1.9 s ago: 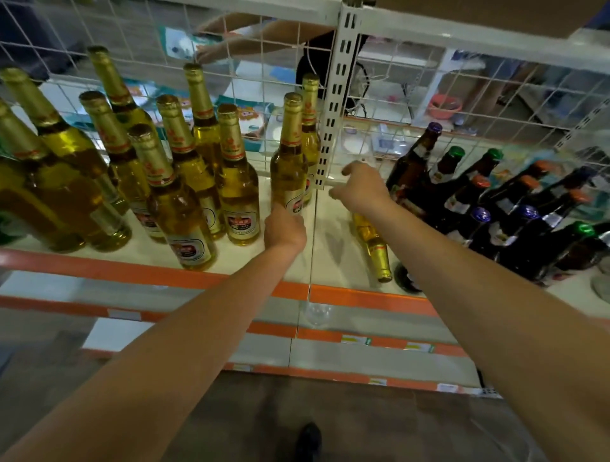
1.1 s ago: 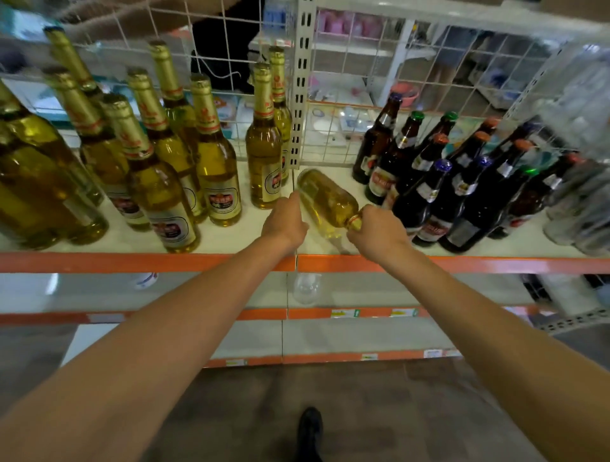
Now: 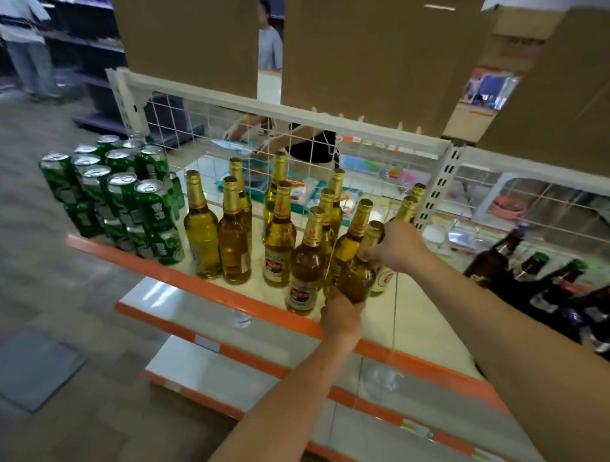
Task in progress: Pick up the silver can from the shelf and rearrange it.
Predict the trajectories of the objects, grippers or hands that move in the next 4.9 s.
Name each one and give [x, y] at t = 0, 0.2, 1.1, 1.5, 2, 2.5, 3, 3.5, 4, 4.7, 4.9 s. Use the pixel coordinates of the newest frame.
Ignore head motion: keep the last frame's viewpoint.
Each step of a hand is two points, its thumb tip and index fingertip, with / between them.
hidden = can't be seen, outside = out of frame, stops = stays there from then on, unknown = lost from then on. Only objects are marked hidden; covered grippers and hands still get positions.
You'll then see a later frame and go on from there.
golden glass beer bottle: [356, 271] [362, 272] [477, 360] hidden hidden hidden hidden hidden hidden hidden hidden
left hand: [362, 302]/[339, 291] [363, 302]/[341, 292] outside outside outside outside outside outside outside outside outside
right hand: [360, 254]/[375, 254] [360, 255]/[374, 252] outside outside outside outside outside outside outside outside outside

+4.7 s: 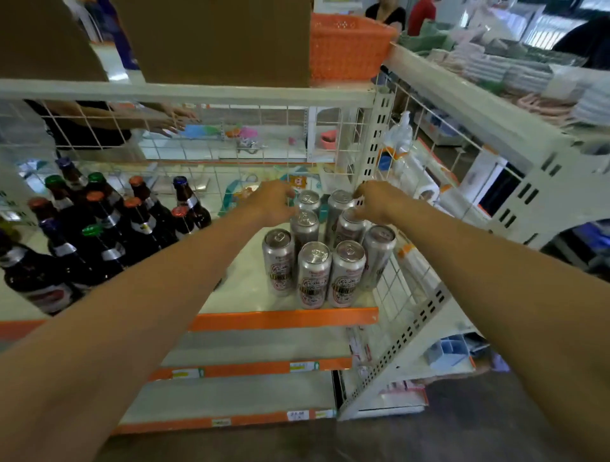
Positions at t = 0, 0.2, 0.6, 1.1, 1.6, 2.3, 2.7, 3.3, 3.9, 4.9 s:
silver beer can: [278, 262] [278, 262] [278, 262] [278, 262] [278, 262] [278, 262] [278, 262] [278, 262] [280, 266] [305, 201]
silver beer can: [376, 255] [376, 255] [376, 255] [376, 255] [376, 255] [376, 255] [376, 255] [376, 255] [376, 259] [353, 194]
silver beer can: [307, 203] [307, 203] [307, 203] [307, 203] [309, 205] [309, 211] [317, 214] stops
left hand: [299, 212]/[293, 196] [308, 229]/[301, 211] [318, 230]/[308, 219] [324, 240]/[316, 226] [329, 213]/[312, 217] [320, 209]/[312, 200] [325, 218]/[313, 212] [316, 202]/[293, 213] [288, 255]/[286, 228] [309, 194]/[307, 189]
right hand: [349, 216]/[357, 197] [347, 227]/[353, 205] [343, 231]/[344, 209] [343, 238]/[336, 217] [336, 210]/[344, 209] [336, 208]/[338, 194] [338, 215]/[340, 199] [350, 207]/[365, 206] [369, 253]/[370, 232] [348, 195]/[355, 187]

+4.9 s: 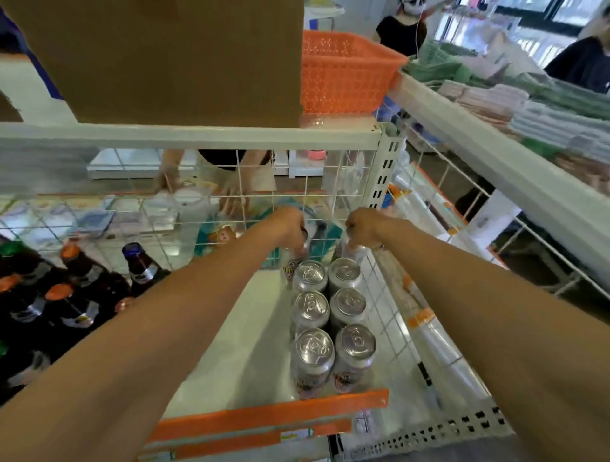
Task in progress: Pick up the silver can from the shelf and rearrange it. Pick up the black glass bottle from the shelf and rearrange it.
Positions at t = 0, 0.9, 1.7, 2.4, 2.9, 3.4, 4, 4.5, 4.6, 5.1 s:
silver beer can: [295, 253] [308, 247] stops
silver beer can: [353, 248] [340, 245] stops
silver beer can: [348, 310] [348, 310] [348, 310] [349, 311] [352, 308] [353, 307] [353, 307] [356, 311] [356, 312] [358, 320]
left hand: [301, 250]/[297, 242] [320, 254]/[310, 241] [321, 289]/[299, 280] [332, 326]/[314, 318] [334, 313]/[311, 312] [331, 291]/[310, 282] [333, 287]/[313, 282] [335, 331]/[308, 311] [336, 332]/[314, 316] [341, 341]/[300, 324]
right hand: [348, 249]/[354, 236] [333, 251]/[337, 243] [343, 283]/[358, 270] [351, 318]/[367, 313] [340, 309]/[365, 302] [341, 279]/[352, 269] [345, 281]/[362, 274] [344, 322]/[360, 310] [346, 321]/[368, 317] [353, 333]/[368, 312]

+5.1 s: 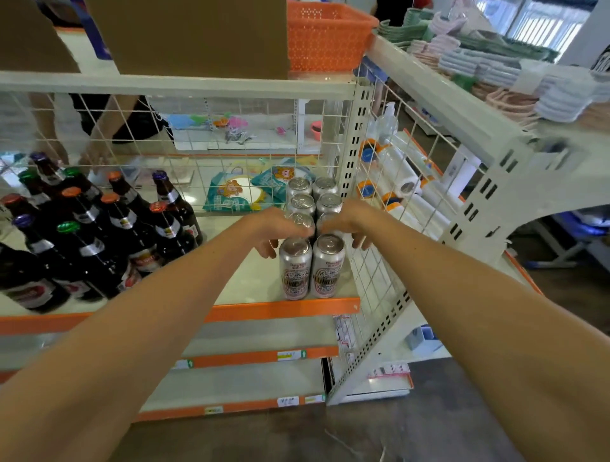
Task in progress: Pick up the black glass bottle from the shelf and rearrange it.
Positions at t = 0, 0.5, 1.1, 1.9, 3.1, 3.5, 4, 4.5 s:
left hand: [314, 236]/[287, 233] [309, 268]/[290, 262] [314, 264]/[298, 256] [316, 256]/[297, 250] [302, 218]/[300, 236] [302, 217]/[301, 235] [296, 194]/[285, 215] [297, 193]/[291, 203]
right hand: [323, 230]/[338, 222] [315, 264]/[336, 252] [322, 259]/[346, 252] [322, 238]/[351, 234] [330, 216]/[341, 227] [336, 215]/[343, 225] [333, 192]/[343, 206] [333, 192]/[340, 198]

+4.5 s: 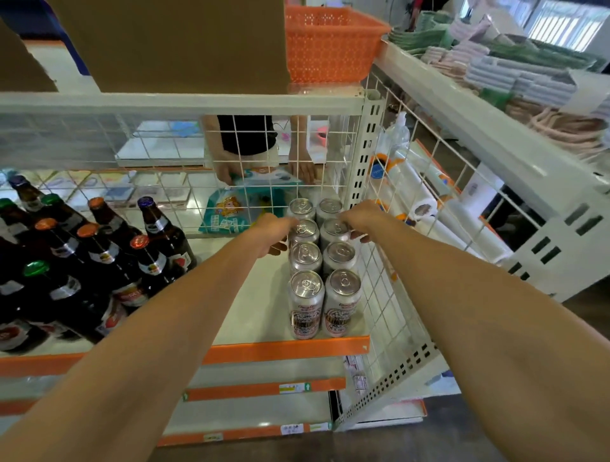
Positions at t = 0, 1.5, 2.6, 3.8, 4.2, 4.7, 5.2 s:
dark bottle with red cap: [157, 269] [170, 283] [166, 298] [171, 311] stops
dark bottle with green cap: [81, 305] [79, 311] [114, 308] stops
dark bottle with blue cap: [30, 305] [30, 305] [30, 305] [30, 305] [21, 310] [40, 309] [53, 317]
dark bottle with blue cap: [11, 329] [11, 329] [11, 329] [11, 329] outside outside [4, 319]
left hand: [298, 220]/[292, 230] [38, 257]/[41, 254] [70, 294]/[87, 276] outside outside outside outside
right hand: [339, 218]/[347, 223] [132, 264]/[149, 238] [117, 278]/[134, 264] [28, 252]/[83, 230] outside outside/[9, 261] [5, 294]/[18, 273]

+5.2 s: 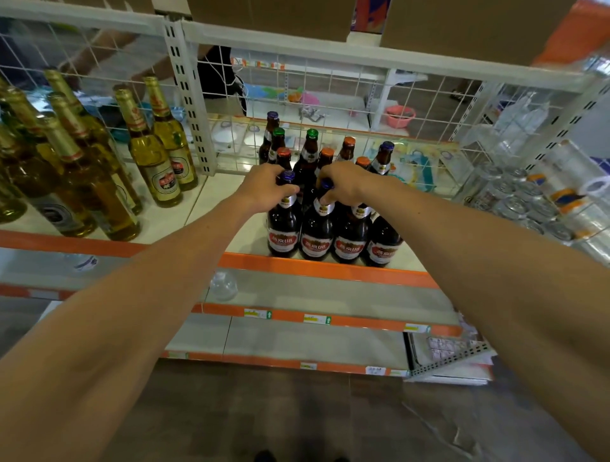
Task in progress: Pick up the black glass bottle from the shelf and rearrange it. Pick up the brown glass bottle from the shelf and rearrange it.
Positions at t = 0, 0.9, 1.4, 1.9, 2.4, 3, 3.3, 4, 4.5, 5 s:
dark bottle with blue cap: [380, 164] [380, 164] [380, 164] [378, 183] [385, 193] [387, 195] [385, 197] [386, 195] [382, 201] [382, 201]
dark bottle with orange cap: [361, 165] [361, 165] [361, 165] [360, 182] [361, 182] [359, 182] [357, 184] stops
dark bottle with orange cap: [325, 160] [325, 160] [325, 160] [325, 160] [325, 160] [325, 160] [325, 160] [325, 160] [325, 171] [324, 175]
dark bottle with red cap: [284, 161] [284, 161] [284, 161] [284, 161] [284, 161] [284, 161] [284, 161] [284, 161] [281, 172] [284, 176]
left hand: [298, 188]/[288, 188] [299, 194]/[292, 190] [355, 134]/[348, 136] [368, 175]/[358, 171] [367, 174]/[358, 168] [367, 175]/[356, 166] [367, 175]/[361, 169] [368, 175]/[363, 164] [296, 152]/[290, 145] [295, 166]/[283, 163]
right hand: [322, 199]/[320, 186] [322, 201]/[322, 180] [396, 134]/[402, 128] [376, 156]/[379, 151] [384, 172]/[390, 168] [390, 179]/[390, 172] [389, 180]/[390, 173] [386, 178]/[389, 169] [324, 166]/[319, 144] [322, 167]/[324, 158]

